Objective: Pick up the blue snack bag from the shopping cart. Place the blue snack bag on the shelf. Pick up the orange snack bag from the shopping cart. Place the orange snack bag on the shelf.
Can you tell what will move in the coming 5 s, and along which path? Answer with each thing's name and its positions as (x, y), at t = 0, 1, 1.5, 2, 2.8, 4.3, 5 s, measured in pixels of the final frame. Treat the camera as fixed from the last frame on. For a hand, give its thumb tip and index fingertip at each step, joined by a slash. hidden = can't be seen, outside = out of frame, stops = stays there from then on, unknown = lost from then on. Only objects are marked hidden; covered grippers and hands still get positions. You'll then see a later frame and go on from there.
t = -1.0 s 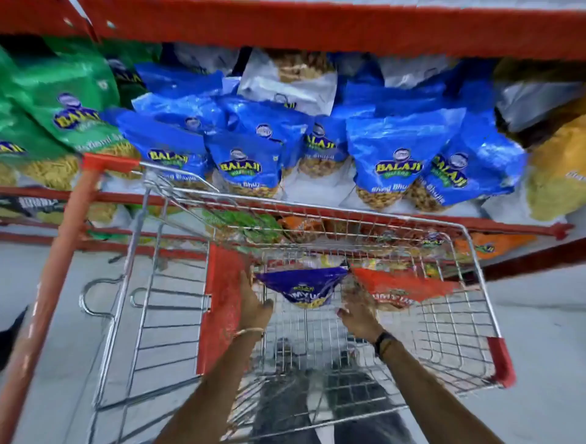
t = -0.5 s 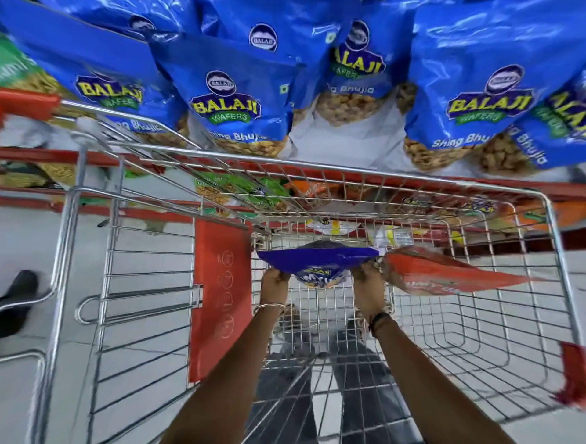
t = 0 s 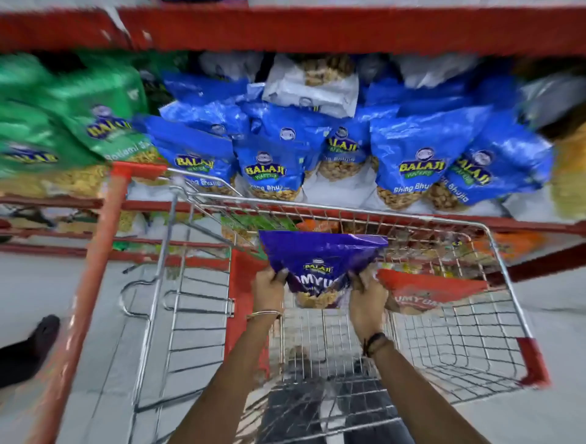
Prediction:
dark blue Numyums snack bag: (320, 266) outside outside outside outside stops
orange Numyums snack bag: (423, 291) (423, 291) (423, 291) (423, 291) (423, 291) (464, 232) outside
left hand: (289, 268)/(287, 279) outside outside outside (400, 160)/(394, 129) (419, 234)/(425, 215) outside
right hand: (356, 278)/(349, 284) outside outside outside (475, 205)/(456, 206) (524, 250)/(539, 264) outside

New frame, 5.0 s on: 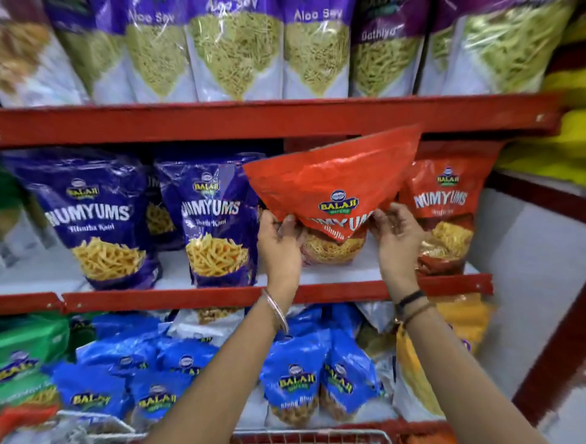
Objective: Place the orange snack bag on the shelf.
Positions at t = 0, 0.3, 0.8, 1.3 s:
orange Numyums snack bag: (335, 197) (324, 196) (327, 197) (334, 212)
left hand: (290, 217)/(288, 217) (291, 206)/(293, 206) (300, 209)/(297, 200) (297, 230)/(299, 217)
right hand: (375, 209)/(376, 203) (357, 203)/(356, 201) (361, 206)/(345, 221) (384, 226)/(359, 240)

